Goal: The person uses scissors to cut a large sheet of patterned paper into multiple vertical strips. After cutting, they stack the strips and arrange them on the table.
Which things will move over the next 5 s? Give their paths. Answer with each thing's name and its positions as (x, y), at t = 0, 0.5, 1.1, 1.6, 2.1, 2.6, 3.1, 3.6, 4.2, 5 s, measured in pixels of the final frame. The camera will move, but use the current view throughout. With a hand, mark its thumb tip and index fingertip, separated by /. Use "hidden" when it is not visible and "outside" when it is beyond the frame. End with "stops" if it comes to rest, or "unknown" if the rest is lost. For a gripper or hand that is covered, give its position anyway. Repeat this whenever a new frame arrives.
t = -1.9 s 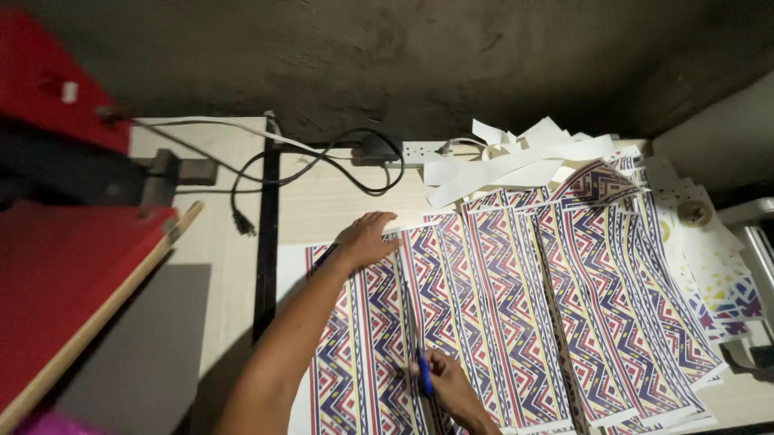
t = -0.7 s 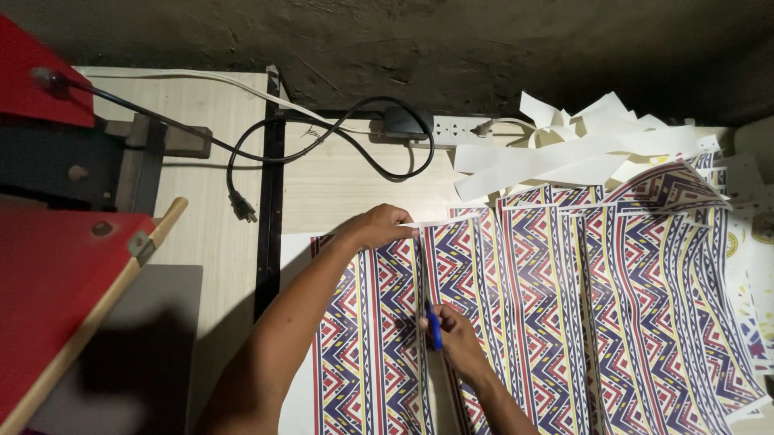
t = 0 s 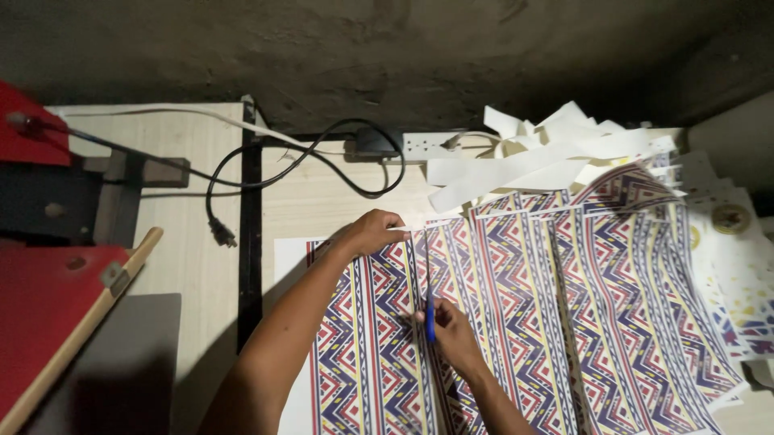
blue-handled scissors: (429, 302) (434, 318) (453, 424) outside outside outside outside outside outside outside
patterned paper sheet: (363, 338) (361, 345) (355, 335) (362, 326) (360, 328) (361, 333) (358, 337) (360, 342) (362, 348) (370, 367)
left hand: (409, 237)/(402, 236) (376, 289)/(372, 259) (361, 431)/(348, 391) outside outside outside outside outside outside outside
right hand: (417, 314)/(421, 315) (445, 347)/(459, 318) outside/(451, 434) outside outside outside outside outside outside outside

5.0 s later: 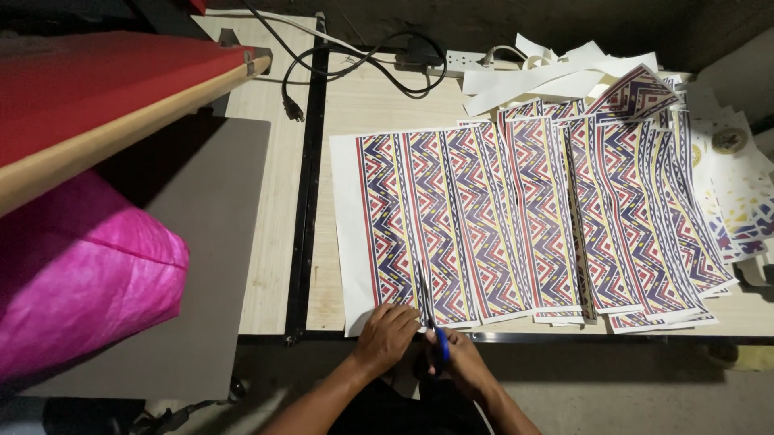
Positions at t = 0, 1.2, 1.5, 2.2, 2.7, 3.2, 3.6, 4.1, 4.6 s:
blue-handled scissors: (435, 326) (428, 302) (431, 290) (428, 277) (431, 255) (430, 239) (425, 235) (421, 208) (423, 176)
patterned paper sheet: (406, 230) (404, 239) (409, 243) (409, 247) (414, 252) (413, 255) (405, 251) (400, 247) (396, 236)
left hand: (415, 330)/(417, 323) (413, 340)/(412, 334) (415, 347)/(416, 338) (414, 354)/(413, 347) (413, 363)/(414, 354) (412, 364)/(415, 355) (414, 359)/(415, 353) (421, 357)/(416, 351) (427, 335)/(431, 332)
right hand: (428, 332)/(429, 344) (419, 307)/(415, 314) (421, 294)/(412, 306) (418, 281)/(419, 292) (422, 257)/(419, 273) (420, 240)/(424, 259) (416, 238)/(415, 254) (413, 210)/(409, 228) (415, 178)/(413, 194)

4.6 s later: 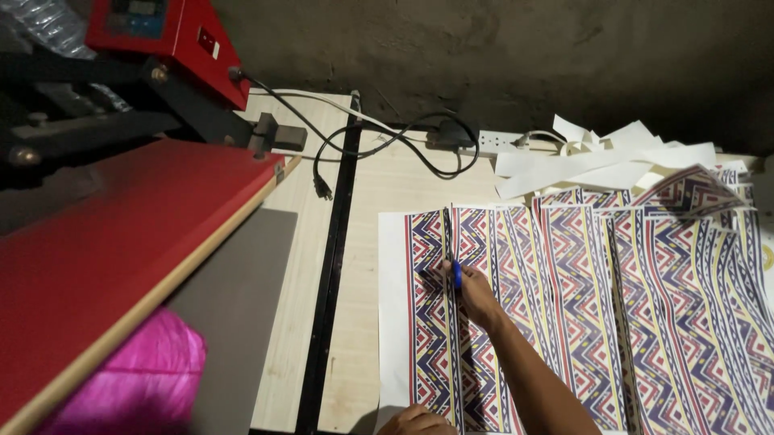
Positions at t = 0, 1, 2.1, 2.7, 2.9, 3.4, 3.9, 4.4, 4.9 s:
blue-handled scissors: (455, 260) (482, 344) outside outside outside (436, 433) (437, 429) (438, 427) (436, 409)
patterned paper sheet: (423, 320) (413, 285) (416, 277) (419, 280) (419, 287) (430, 302) (433, 312) (435, 316) (436, 329)
left hand: outside/(454, 434) (388, 370)/(384, 356) (408, 377)/(408, 380) (409, 381)/(409, 385) (402, 372)/(382, 347) (411, 394)/(411, 359) (413, 407)/(414, 371) (412, 394)/(411, 364) (416, 394)/(415, 358)
right hand: (447, 262)/(443, 277) (472, 352)/(473, 361) outside outside outside outside outside outside (428, 414)/(422, 422)

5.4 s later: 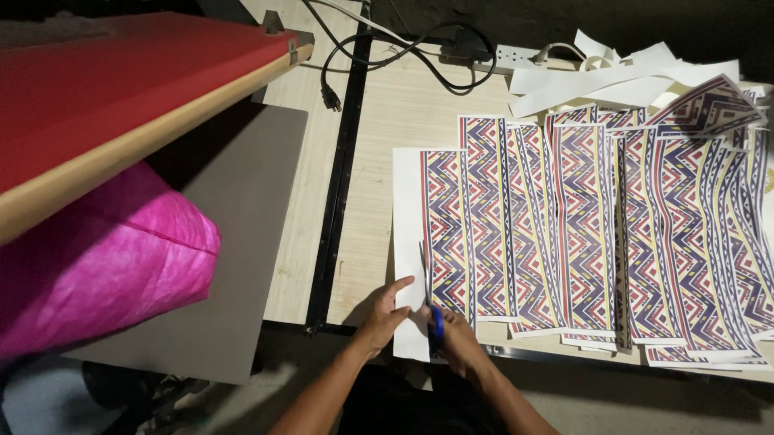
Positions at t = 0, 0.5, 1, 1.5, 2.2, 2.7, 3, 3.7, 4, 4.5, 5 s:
blue-handled scissors: (433, 304) (428, 310) (426, 298) (429, 276) (430, 237) (442, 200) (445, 195) (441, 172) (441, 170) (480, 268) (515, 301)
patterned paper sheet: (437, 254) (431, 263) (431, 272) (437, 266) (441, 245) (453, 223) (457, 205) (457, 195) (464, 203) stops
white paper offcut strip: hidden hidden hidden hidden hidden hidden hidden hidden (418, 203) (389, 222) (485, 196)
left hand: (412, 309)/(414, 278) (406, 278)/(406, 253) (409, 279)/(406, 250) (410, 276)/(412, 245) (415, 259)/(418, 230) (424, 239)/(426, 212) (431, 226)/(431, 204) (427, 217)/(426, 203) (421, 230)/(421, 208) (385, 242)/(389, 211) (429, 209)/(452, 192)
right hand: (425, 308)/(423, 321) (415, 318)/(415, 325) (418, 302)/(415, 313) (422, 279)/(421, 292) (421, 242)/(419, 255) (434, 202)/(426, 213) (433, 201)/(430, 213) (432, 177)/(430, 189) (430, 176)/(429, 191) (475, 284)/(479, 278) (507, 317)/(514, 307)

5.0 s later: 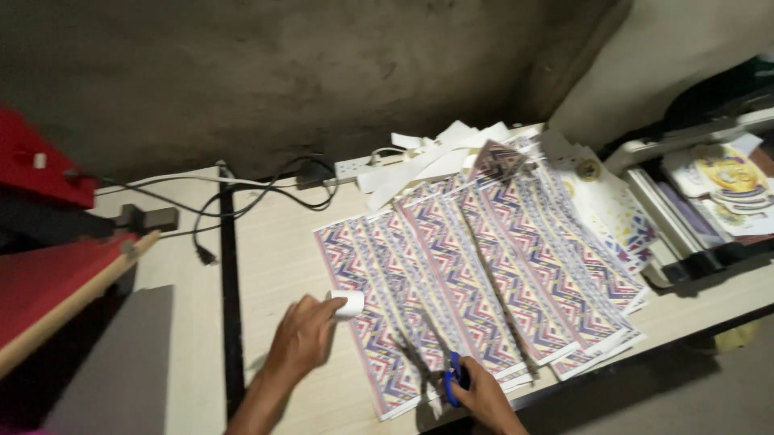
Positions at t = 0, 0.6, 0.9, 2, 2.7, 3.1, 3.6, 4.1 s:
blue-handled scissors: (449, 361) (499, 298) (523, 206) (597, 247) (675, 238) (671, 227) (673, 216) (673, 216)
patterned paper sheet: (363, 320) (363, 320) (363, 320) (363, 320) (363, 320) (363, 320) (363, 320) (373, 300)
white paper offcut strip: (346, 303) (468, 152) (502, 66) (439, 146) (450, 165) (452, 200) stops
left hand: (327, 320)/(339, 297) (427, 173)/(431, 161) (449, 101)/(452, 86) (395, 164)/(389, 172) (397, 186)/(377, 176) (377, 229)/(359, 214) (347, 342)/(338, 327) (410, 395)/(392, 358)
right hand: (450, 380)/(454, 366) (504, 325)/(508, 305) (523, 230)/(531, 207) (589, 271)/(607, 259) (664, 256)/(688, 246) (659, 246)/(676, 239) (611, 232)/(622, 218) (450, 387)/(439, 362)

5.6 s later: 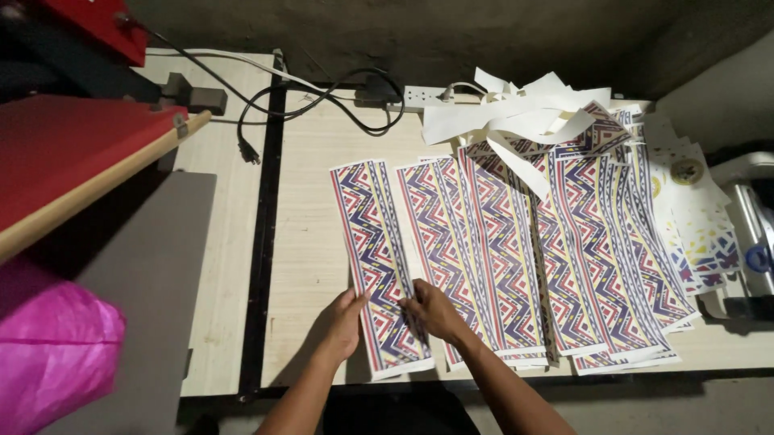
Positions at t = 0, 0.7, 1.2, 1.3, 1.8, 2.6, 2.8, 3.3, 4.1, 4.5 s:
patterned paper sheet: (379, 268) (382, 269) (382, 269) (384, 270) (383, 281) (363, 289) (366, 281) (376, 272) stops
patterned paper strip: (435, 260) (437, 264) (438, 263) (437, 257) (436, 243) (379, 311) (383, 301) (385, 286) (389, 285) (381, 283)
patterned paper strip: (505, 254) (505, 254) (505, 254) (505, 254) (505, 254) (505, 254) (505, 254) (512, 248) (503, 248) (433, 276)
left hand: (360, 290)/(371, 287) (372, 300)/(367, 293) (369, 297)/(362, 288) (372, 297)/(363, 288) (370, 302)/(350, 279) (365, 313)/(376, 306) (383, 307)/(380, 294) (384, 300)/(368, 270) (387, 303)/(387, 287) (383, 301)/(382, 287)
right hand: (405, 298)/(407, 299) (442, 276)/(466, 253) (470, 352)/(454, 342) (465, 342)/(452, 327) (492, 288)/(486, 284) (408, 411)/(393, 398) (424, 375)/(421, 338) (493, 307)/(528, 284) (519, 292)/(519, 290) (452, 317)/(453, 303)

